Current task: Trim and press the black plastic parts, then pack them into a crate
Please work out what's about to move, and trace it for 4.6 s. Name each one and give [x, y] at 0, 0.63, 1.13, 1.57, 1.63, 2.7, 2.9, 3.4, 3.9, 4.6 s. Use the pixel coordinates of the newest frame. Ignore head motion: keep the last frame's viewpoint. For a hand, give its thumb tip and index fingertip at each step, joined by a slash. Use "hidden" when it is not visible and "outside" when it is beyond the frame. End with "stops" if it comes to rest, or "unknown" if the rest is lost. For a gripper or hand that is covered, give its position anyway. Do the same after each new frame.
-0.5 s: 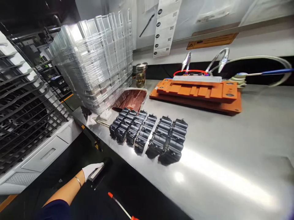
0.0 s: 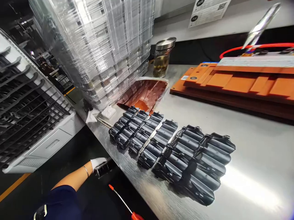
black ribbed plastic part: [104, 169] [95, 183] [96, 175] [103, 179] [104, 180] [91, 180] [102, 217] outside stops
black ribbed plastic part: [209, 168] [209, 168] [209, 168] [209, 168] [209, 168] [209, 168] [209, 168] [194, 162] [166, 211] [95, 177]
left hand: [110, 161]/[110, 167] [94, 182]/[99, 180] [98, 173]/[100, 162] [105, 179]/[108, 167] [106, 180]/[109, 168] [95, 182]/[100, 175] outside/[128, 213] outside outside/[163, 203] [98, 171]/[101, 175]

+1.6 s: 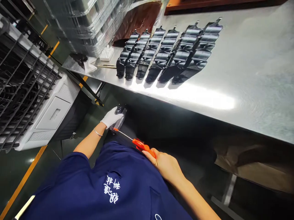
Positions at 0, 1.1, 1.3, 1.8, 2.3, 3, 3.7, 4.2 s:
orange air blow gun: [142, 147] [162, 150] [178, 157] [176, 163] [196, 163] [154, 135] [160, 141] [143, 145]
black ribbed plastic part: [119, 119] [110, 121] [138, 120] [270, 70] stops
black ribbed plastic part: [200, 53] [200, 53] [200, 53] [201, 49] [179, 95] [111, 119] [117, 112] [120, 113]
left hand: [122, 115]/[121, 108] [116, 117]/[116, 114] [151, 120]/[157, 106] outside/[277, 23] [173, 112]/[182, 85] [115, 111]/[117, 114] [118, 118]/[119, 111] [124, 106]/[121, 107]
right hand: [144, 150]/[150, 159] [170, 155]/[168, 167] [184, 164]/[167, 162] [173, 165]/[167, 163] [198, 170]/[183, 161] [151, 140]/[156, 147] [160, 142]/[156, 145] [142, 148]/[148, 152]

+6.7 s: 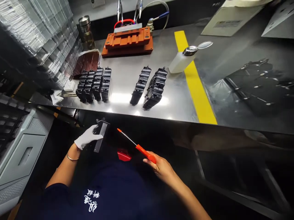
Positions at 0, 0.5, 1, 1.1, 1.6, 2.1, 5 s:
orange air blow gun: [144, 153] [119, 153] [120, 155] [122, 147] [130, 144] [121, 153] [136, 148]
black ribbed plastic part: [101, 136] [90, 141] [91, 140] [91, 138] [95, 138] [93, 135] [133, 82]
black ribbed plastic part: [106, 84] [106, 84] [106, 84] [106, 84] [106, 84] [106, 84] [108, 99]
left hand: [102, 136]/[101, 126] [89, 133]/[91, 133] [92, 131]/[93, 131] [92, 130]/[93, 130] [92, 137]/[97, 136] [93, 126]/[91, 129] [110, 110]/[106, 93]
right hand: [140, 157]/[140, 156] [119, 153]/[126, 156] [119, 154]/[125, 158] [121, 149]/[127, 154] [128, 146]/[129, 148] [120, 154]/[127, 157] [134, 150]/[134, 150]

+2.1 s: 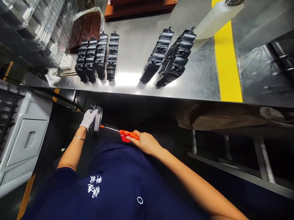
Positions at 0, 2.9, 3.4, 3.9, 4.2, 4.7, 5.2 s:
orange air blow gun: [128, 135] [145, 130] [133, 130] [124, 138] [127, 135] [136, 126] [127, 135]
black ribbed plastic part: [96, 119] [148, 52] stops
black ribbed plastic part: [112, 56] [116, 76] [94, 127] [91, 124] [93, 122] [98, 122] [96, 116]
left hand: [97, 109]/[95, 113] [117, 90]/[113, 68] [94, 118]/[96, 120] [92, 116]/[94, 118] [94, 112]/[97, 114] [96, 121]/[101, 118] [97, 109]/[94, 110]
right hand: [128, 136]/[134, 139] [143, 132]/[142, 132] [132, 132]/[136, 137] [123, 136]/[129, 139] [125, 135]/[132, 138] [134, 128]/[135, 130] [125, 137]/[131, 140]

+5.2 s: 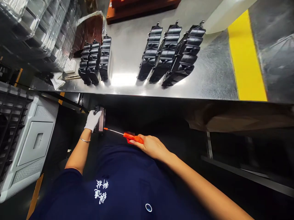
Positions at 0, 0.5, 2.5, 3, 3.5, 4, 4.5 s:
orange air blow gun: [132, 138] [131, 137] [146, 138] [151, 135] [133, 138] [134, 138] [137, 135]
black ribbed plastic part: [100, 119] [103, 119] [140, 54] stops
black ribbed plastic part: [105, 58] [105, 58] [105, 58] [113, 72] [96, 126] [101, 122] [98, 117]
left hand: [101, 111]/[98, 112] [105, 112]/[102, 110] [143, 39]/[138, 28] [115, 82]/[106, 71] [98, 118]/[100, 119] [102, 117]/[103, 118] [101, 118]/[99, 112]
right hand: [131, 140]/[137, 143] [129, 139]/[137, 142] [146, 141]/[144, 140] [148, 138]/[147, 140] [133, 139]/[139, 142] [132, 138]/[139, 142] [135, 137]/[140, 142]

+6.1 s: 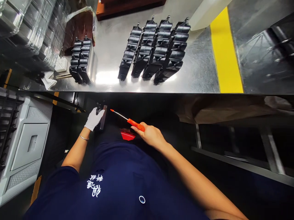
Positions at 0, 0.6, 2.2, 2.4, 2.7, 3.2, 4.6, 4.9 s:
orange air blow gun: [135, 125] [134, 124] [136, 133] [144, 129] [138, 134] [130, 125] [130, 136] [129, 137]
black ribbed plastic part: [101, 117] [104, 116] [119, 48] stops
black ribbed plastic part: [85, 60] [85, 60] [90, 64] [96, 75] [96, 121] [96, 125] [100, 116] [103, 115]
left hand: [103, 111]/[101, 111] [106, 113]/[104, 112] [96, 67]/[90, 57] [101, 85]/[96, 64] [100, 115]/[100, 114] [97, 115]/[100, 119] [104, 107]/[100, 112] [106, 108]/[102, 111]
right hand: [131, 128]/[138, 131] [132, 126]/[137, 131] [134, 135]/[137, 137] [140, 132]/[143, 133] [135, 138]/[143, 141] [126, 132]/[134, 135] [127, 139]/[138, 142] [127, 140]/[136, 143]

